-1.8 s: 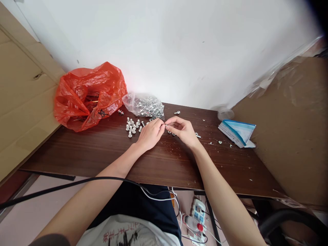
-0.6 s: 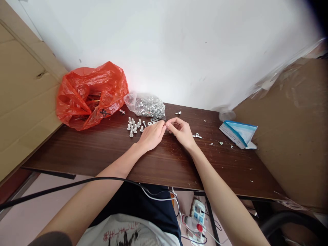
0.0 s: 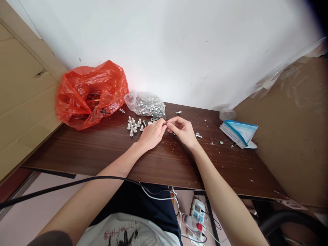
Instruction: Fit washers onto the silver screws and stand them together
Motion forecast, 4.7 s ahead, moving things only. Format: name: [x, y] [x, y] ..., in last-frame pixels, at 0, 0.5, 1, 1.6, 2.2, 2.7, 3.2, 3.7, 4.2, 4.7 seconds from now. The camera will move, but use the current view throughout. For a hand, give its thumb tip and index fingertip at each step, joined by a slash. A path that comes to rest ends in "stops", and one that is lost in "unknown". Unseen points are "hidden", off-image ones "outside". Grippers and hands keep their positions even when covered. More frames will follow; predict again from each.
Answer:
left hand: [165, 126]/[165, 127] [164, 125]/[164, 129] [164, 124]/[164, 129] [164, 124]/[164, 129] [164, 124]/[164, 128] [163, 122]/[161, 130] [164, 120]/[160, 128] [163, 118]/[158, 127] [162, 119]/[158, 129] [163, 119]/[161, 130]
right hand: [167, 124]/[168, 124] [166, 127]/[167, 124] [167, 127]/[167, 126] [168, 126]/[168, 124] [165, 126]/[167, 124] [167, 126]/[168, 125] [165, 126]/[166, 126] [163, 120]/[163, 124] stops

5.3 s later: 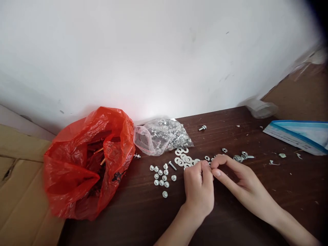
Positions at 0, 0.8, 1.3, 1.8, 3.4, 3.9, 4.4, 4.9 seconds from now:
silver screw: [210, 166] [211, 166] [219, 167] [215, 170] hidden hidden [215, 168] hidden
small split lock washer: [212, 165] [213, 166] [220, 166] [220, 167] hidden hidden hidden hidden
left hand: [205, 159]/[206, 178] [206, 158]/[209, 176] [219, 165]/[219, 177] [227, 176]/[221, 173] [218, 164]/[216, 171] [216, 163]/[216, 170] [217, 163]/[213, 173] [212, 160]/[204, 165]
right hand: [212, 170]/[212, 171] [212, 171]/[214, 169] [221, 168]/[220, 166] [220, 166]/[220, 167] unknown

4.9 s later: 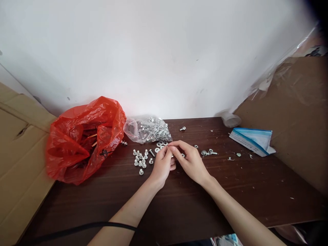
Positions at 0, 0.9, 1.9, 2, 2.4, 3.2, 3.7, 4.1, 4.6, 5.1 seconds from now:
silver screw: hidden hidden [165, 157] [165, 156] [165, 155] [165, 154] [167, 159] [168, 155] [163, 162] [157, 170]
flat silver washer: hidden hidden [164, 157] [164, 156] [168, 156] [169, 155] [169, 154] [172, 149] [147, 158] [145, 164]
left hand: [176, 144]/[174, 151] [177, 148]/[169, 150] [167, 145]/[170, 147] [167, 145]/[169, 146] [171, 146]/[171, 145] [163, 143]/[173, 146] [165, 144]/[169, 144] [163, 144]/[171, 146] [192, 178]/[194, 184] [196, 186]/[198, 194]
right hand: [172, 148]/[168, 148] [185, 146]/[182, 145] [177, 148]/[175, 147] [172, 153]/[170, 150] [167, 159]/[166, 156] [168, 159]/[167, 154] [170, 158]/[166, 154] [172, 153]/[169, 147] [148, 160]/[145, 158] [143, 166]/[142, 168]

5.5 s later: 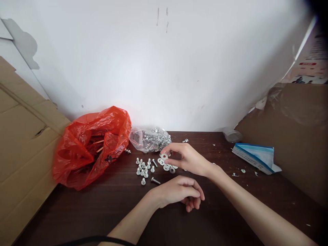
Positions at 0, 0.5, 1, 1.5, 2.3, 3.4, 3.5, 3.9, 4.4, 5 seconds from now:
flat silver washer: [165, 156] [169, 166] hidden hidden hidden hidden hidden hidden hidden hidden
silver screw with washers: [209, 166] [209, 166] [209, 166] [209, 166] [209, 166] [209, 166] [209, 166] [207, 165] [204, 164] [182, 153]
left hand: [200, 197]/[202, 200] [192, 200]/[201, 204] [156, 190]/[167, 194] [153, 187]/[163, 192] [148, 185]/[156, 168] [150, 172]/[153, 160] [149, 170]/[153, 162] [151, 168]/[151, 169] [151, 169]/[152, 165] [182, 156]/[185, 150]
right hand: [165, 162]/[161, 157] [171, 168]/[167, 164] [169, 170]/[165, 171] [157, 164]/[156, 164] [155, 164]/[152, 166] [158, 174]/[145, 165] [157, 175]/[144, 167] [205, 159]/[198, 155] [208, 166]/[207, 167] [184, 156]/[181, 156]

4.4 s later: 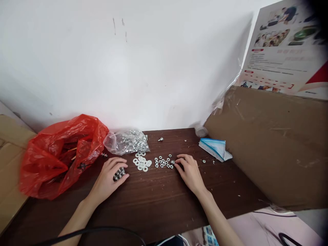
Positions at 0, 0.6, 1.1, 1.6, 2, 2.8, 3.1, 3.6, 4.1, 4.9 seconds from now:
silver screw with washers: [173, 162] [151, 156] [152, 157] [152, 160] stops
left hand: [125, 173]/[126, 169] [151, 159]/[154, 154] [150, 160]/[152, 156] [150, 160]/[153, 159] [151, 162]/[152, 159] [151, 160]/[150, 166] [151, 165]/[152, 162] [151, 165]/[150, 161] [151, 166]/[151, 160] [151, 164]/[154, 160]
right hand: [176, 163]/[176, 164] [153, 159]/[151, 159] [153, 159]/[153, 158] [152, 161]/[152, 158] [153, 162]/[153, 159] stops

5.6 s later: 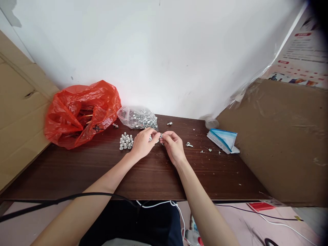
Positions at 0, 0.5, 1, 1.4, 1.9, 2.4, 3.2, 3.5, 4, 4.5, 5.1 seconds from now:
left hand: [159, 135]/[159, 136] [160, 134]/[158, 137] [158, 134]/[157, 140] [157, 134]/[156, 139] [158, 136]/[157, 137] [158, 138]/[159, 135] [161, 139]/[161, 139] [160, 142]/[163, 139] [160, 140]/[160, 141] [161, 136]/[157, 143] [161, 138]/[158, 144]
right hand: [163, 134]/[165, 134] [162, 134]/[164, 135] [163, 134]/[165, 134] [163, 134]/[165, 134] [163, 134]/[165, 134] [163, 134]/[164, 135] [166, 132]/[166, 144] [166, 132]/[167, 145] stops

